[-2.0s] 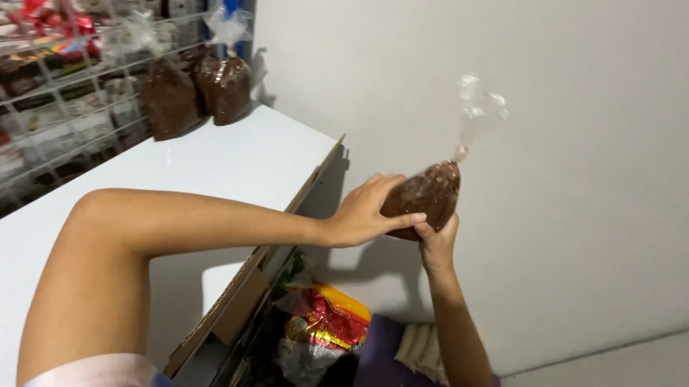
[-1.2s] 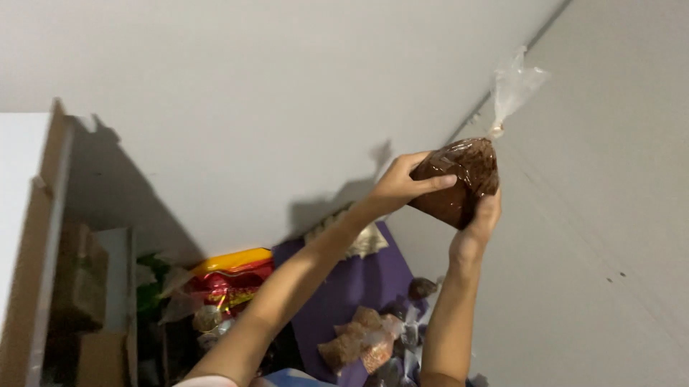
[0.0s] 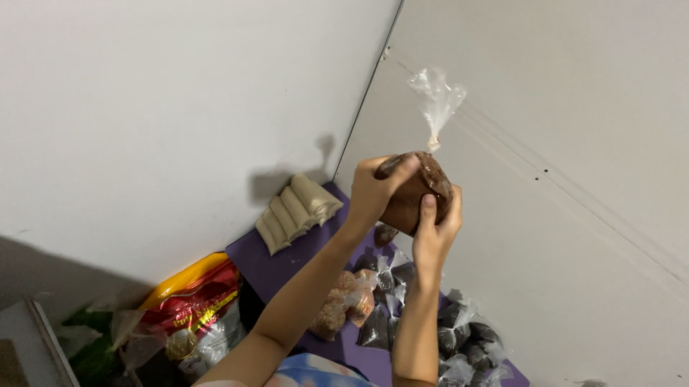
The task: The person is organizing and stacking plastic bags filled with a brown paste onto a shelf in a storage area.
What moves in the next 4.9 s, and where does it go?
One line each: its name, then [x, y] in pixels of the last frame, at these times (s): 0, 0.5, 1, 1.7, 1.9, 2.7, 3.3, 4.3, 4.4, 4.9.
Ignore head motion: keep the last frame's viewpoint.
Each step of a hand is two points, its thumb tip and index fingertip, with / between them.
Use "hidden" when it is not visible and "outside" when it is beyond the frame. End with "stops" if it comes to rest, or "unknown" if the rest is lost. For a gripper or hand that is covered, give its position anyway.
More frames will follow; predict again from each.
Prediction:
knotted plastic bag of brown paste: [413, 191] [431, 170] [413, 137] [124, 33] outside hidden hidden outside hidden hidden
left hand: [417, 160]/[407, 182] [436, 174]/[415, 170] [409, 141]/[399, 128] [155, 79]/outside outside unknown
right hand: [432, 188]/[428, 184] [473, 172]/[450, 154] [449, 143]/[437, 132] outside outside unknown

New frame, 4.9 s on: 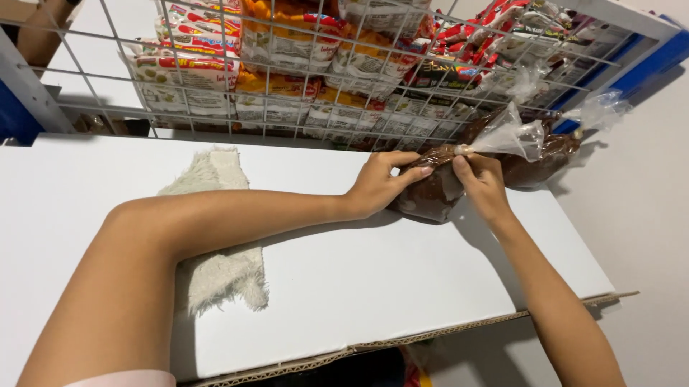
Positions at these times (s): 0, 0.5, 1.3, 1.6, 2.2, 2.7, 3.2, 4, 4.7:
knotted plastic bag of brown paste: [433, 185] [434, 188] [433, 194] [431, 192] [429, 193] [438, 195] [442, 201] [430, 193] [427, 197]
left hand: [430, 169]/[433, 163] [437, 178]/[429, 163] [434, 178]/[422, 179] [443, 182]/[420, 158] [441, 205]/[433, 185] [440, 211]/[435, 189] [453, 203]/[445, 187] [450, 196]/[442, 184] [423, 157]/[407, 197]
right hand: [447, 151]/[455, 183] [458, 155]/[464, 188] [456, 157]/[466, 187] [456, 158]/[457, 180] [423, 179]/[446, 183] [462, 146]/[455, 163] [488, 149]/[459, 147] [429, 190]/[433, 195] [433, 182]/[423, 183]

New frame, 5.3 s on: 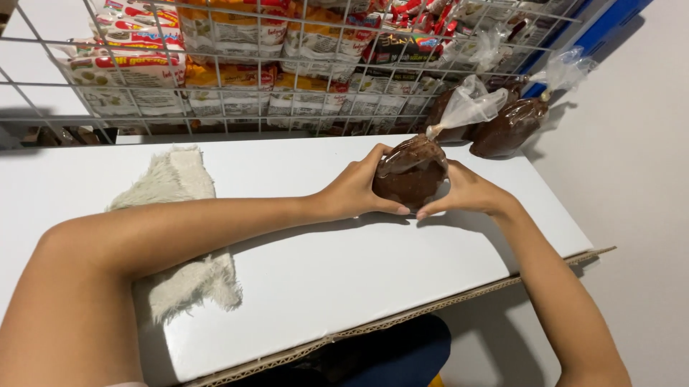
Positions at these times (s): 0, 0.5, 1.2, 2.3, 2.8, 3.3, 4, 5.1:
knotted plastic bag of brown paste: [410, 173] [410, 167] [409, 170] [407, 173] [402, 176] [403, 176] [397, 181] [460, 136]
left hand: [409, 214]/[401, 160] [406, 167]/[405, 160] [410, 203]/[404, 149] [411, 176]/[404, 165] [417, 174]/[408, 158] [410, 175]/[409, 162] [413, 137]/[416, 142] [459, 181]/[427, 141]
right hand: [416, 222]/[411, 170] [417, 186]/[411, 171] [425, 171]/[412, 176] [414, 164]/[413, 173] [408, 157]/[423, 163] [420, 127]/[420, 138] [406, 156]/[407, 157] [481, 92]/[474, 103]

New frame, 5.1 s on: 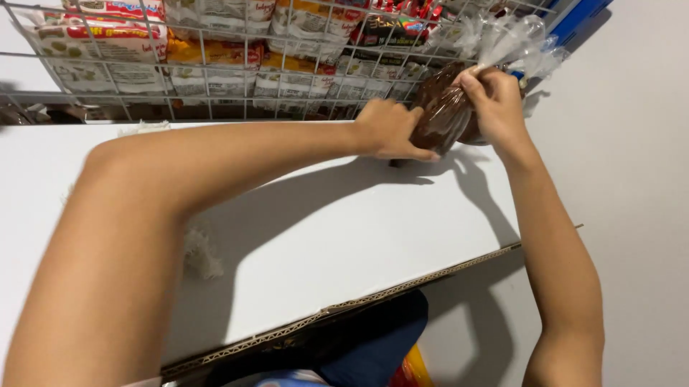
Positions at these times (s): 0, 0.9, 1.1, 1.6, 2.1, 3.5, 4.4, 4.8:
knotted plastic bag of brown paste: [441, 118] [461, 110] [458, 107] [459, 113] [457, 109] [387, 170] [387, 157] [386, 158]
left hand: [440, 161]/[409, 124] [441, 163]/[471, 143] [439, 159]/[469, 133] [421, 149]/[444, 150] [426, 140]/[438, 136] [371, 205]/[368, 160] [376, 169]/[355, 152] [376, 169]/[354, 153]
right hand: [462, 74]/[455, 86] [482, 71]/[490, 70] [501, 91]/[504, 83] [445, 156]/[463, 136] [439, 133]/[460, 124] [429, 115]/[402, 113] [379, 191]/[400, 127] [376, 190]/[396, 124]

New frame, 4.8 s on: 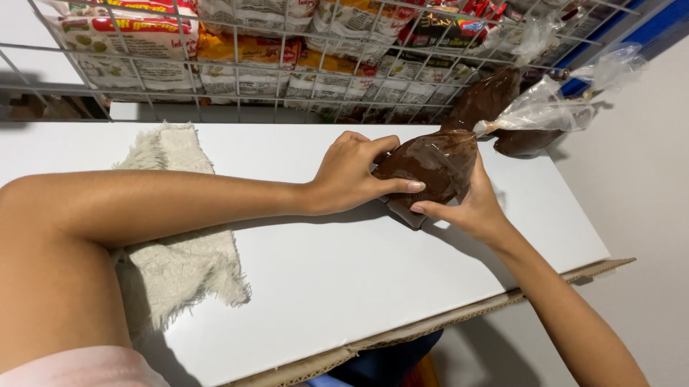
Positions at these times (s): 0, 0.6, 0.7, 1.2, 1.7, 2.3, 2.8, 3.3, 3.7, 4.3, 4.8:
knotted plastic bag of brown paste: [427, 175] [427, 176] [426, 176] [426, 177] [423, 177] [423, 177] [428, 178] [427, 172] [427, 167] [426, 163] [437, 158]
left hand: [417, 189]/[392, 167] [416, 185]/[392, 171] [417, 183]/[395, 172] [416, 179]/[397, 173] [412, 168]/[398, 172] [438, 179]/[410, 144] [410, 215]/[413, 168] [411, 204]/[401, 164] [414, 189]/[407, 157] [417, 209]/[416, 155] [427, 188]/[424, 168]
right hand: [412, 207]/[441, 137] [415, 210]/[441, 144] [413, 210]/[441, 145] [414, 211]/[438, 149] [413, 213]/[436, 149] [419, 207]/[440, 141] [425, 208]/[446, 137] [422, 205]/[451, 134] [420, 211]/[455, 123] [412, 208]/[440, 143] [425, 184]/[446, 147]

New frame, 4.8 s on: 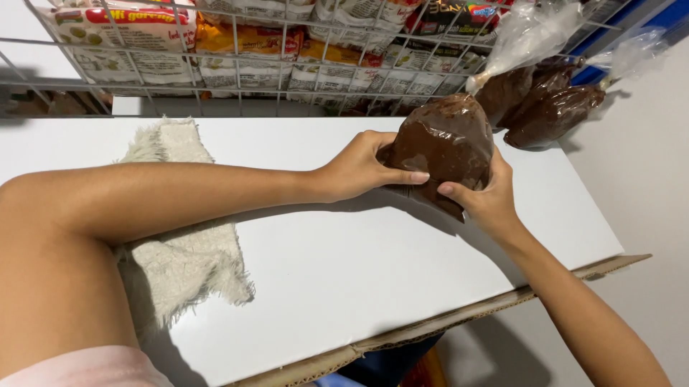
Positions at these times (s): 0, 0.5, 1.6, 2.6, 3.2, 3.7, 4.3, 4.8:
knotted plastic bag of brown paste: [444, 153] [443, 157] [432, 173] [429, 183] [429, 187] [426, 189] [437, 186] [431, 194]
left hand: [434, 184]/[431, 163] [430, 175]/[429, 167] [431, 184]/[427, 162] [431, 199]/[435, 159] [431, 183]/[436, 169] [436, 203]/[439, 163] [436, 171]/[430, 173] [441, 206]/[434, 186]
right hand: [431, 180]/[454, 141] [444, 169]/[456, 145] [432, 182]/[453, 189] [423, 186]/[446, 190] [444, 180]/[446, 197] [422, 203]/[437, 184] [449, 174]/[456, 189] [439, 200]/[456, 197]

